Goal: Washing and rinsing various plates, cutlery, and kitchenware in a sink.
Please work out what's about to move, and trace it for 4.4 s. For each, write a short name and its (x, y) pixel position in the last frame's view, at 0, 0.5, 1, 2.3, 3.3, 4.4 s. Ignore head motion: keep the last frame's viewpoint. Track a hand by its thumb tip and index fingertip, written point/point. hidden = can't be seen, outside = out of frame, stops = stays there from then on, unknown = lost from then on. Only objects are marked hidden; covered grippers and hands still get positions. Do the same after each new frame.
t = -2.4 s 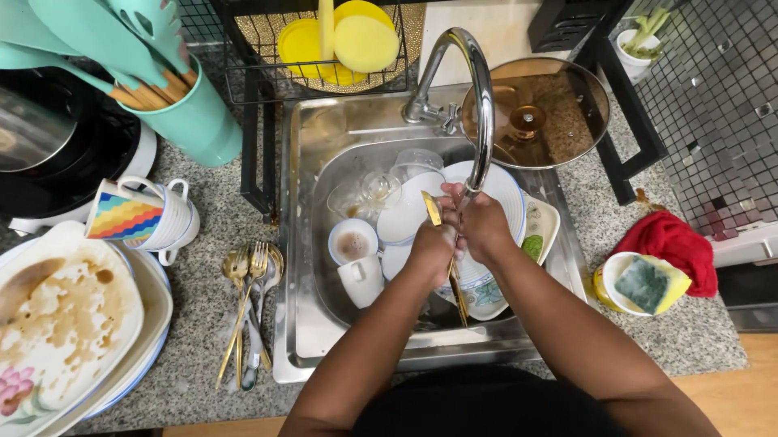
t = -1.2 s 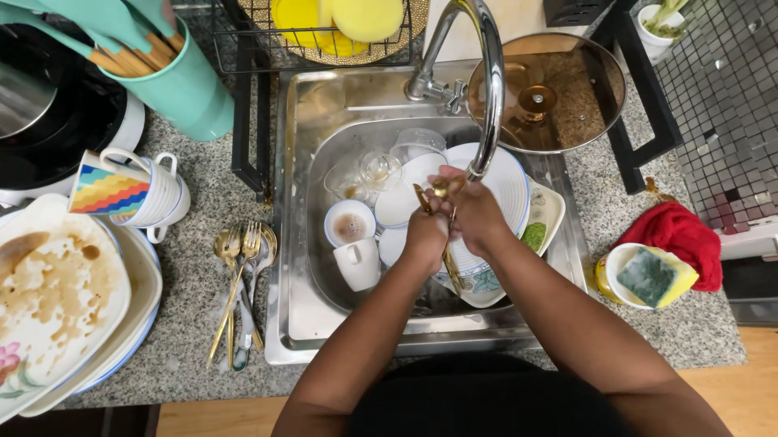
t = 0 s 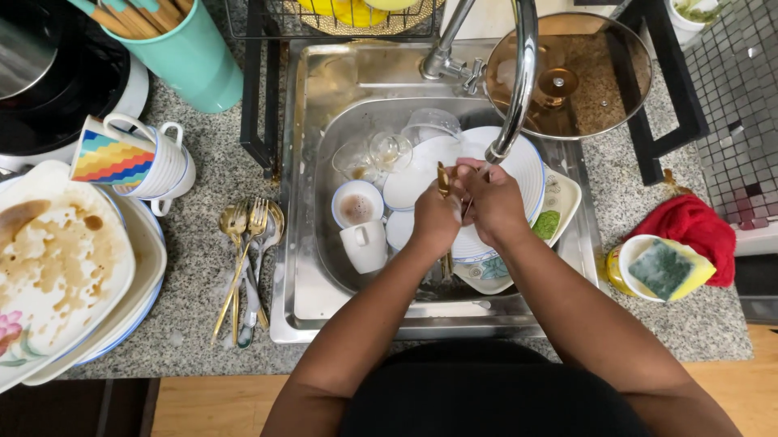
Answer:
bunch of gold cutlery: (446, 212) (439, 213) (457, 222) (456, 221) (464, 201) (464, 182)
left hand: (460, 180)/(469, 179) (450, 176)/(459, 182) (463, 189)/(473, 203) (467, 184)/(474, 181) (485, 174)/(490, 188) (480, 144)/(477, 148)
right hand: (466, 171)/(459, 165) (459, 174)/(449, 166) (459, 164)/(447, 175) (466, 168)/(459, 161) (481, 154)/(472, 150) (469, 188)/(462, 182)

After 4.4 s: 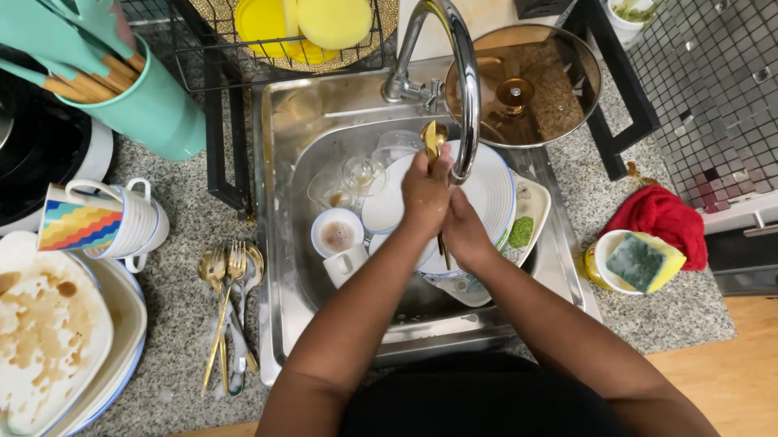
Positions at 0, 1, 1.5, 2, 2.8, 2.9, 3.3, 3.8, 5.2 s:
bunch of gold cutlery: (438, 192) (415, 178) (415, 181) (424, 231) (388, 198) (385, 195) (336, 169) (433, 199) (420, 218)
left hand: (447, 154)/(446, 158) (408, 155)/(416, 155) (422, 180)/(430, 177) (450, 209)/(454, 210) (372, 145)/(378, 145) (362, 141)/(370, 142) (311, 138)/(322, 138) (438, 170)/(449, 174) (446, 200)/(454, 186)
right hand: (443, 198)/(436, 192) (434, 197)/(427, 205) (454, 173)/(448, 164) (426, 190)/(414, 183) (426, 227)/(418, 224) (420, 225)/(412, 224) (430, 215)/(424, 195) (440, 208)/(430, 203) (416, 225)/(406, 214)

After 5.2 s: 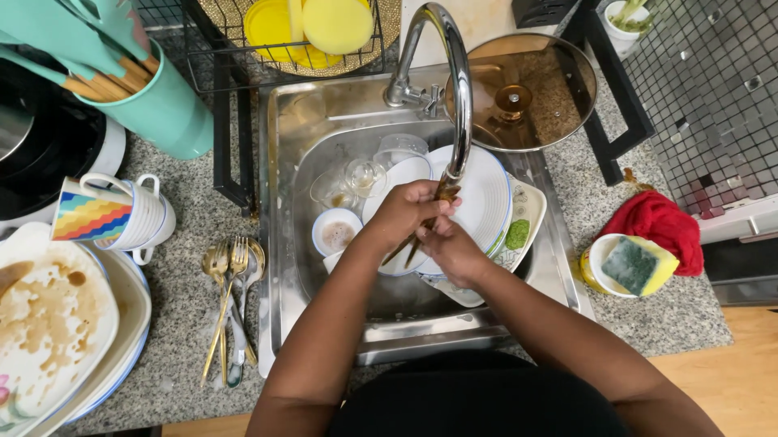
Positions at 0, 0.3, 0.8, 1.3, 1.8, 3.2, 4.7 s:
bunch of gold cutlery: (423, 222) (418, 226) (422, 216) (426, 229) (450, 209) (490, 190) (705, 140)
left hand: (448, 205)/(456, 192) (436, 201)/(438, 180) (436, 200)/(437, 207) (434, 207)/(437, 193) (455, 197)/(461, 181) (497, 192)/(494, 201) (757, 161)/(754, 111)
right hand: (419, 229)/(409, 218) (415, 227)/(401, 220) (427, 219)/(414, 218) (428, 185)/(418, 182) (445, 118)/(437, 113) (506, 160)/(495, 154) (656, 168)/(646, 165)

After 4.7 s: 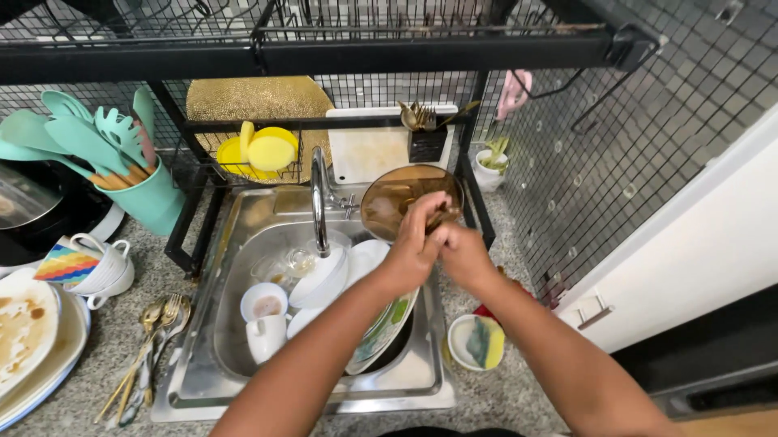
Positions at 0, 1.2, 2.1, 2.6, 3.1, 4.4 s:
left hand: (445, 230)/(441, 199) (433, 107)/(430, 93) (426, 86)/(417, 58) (434, 79)/(428, 46) (439, 60)/(427, 43) (385, 121)/(382, 115)
right hand: (434, 242)/(427, 239) (442, 109)/(442, 103) (433, 110)/(435, 106) (439, 120)/(443, 109) (440, 108)/(446, 92) (413, 131)/(431, 112)

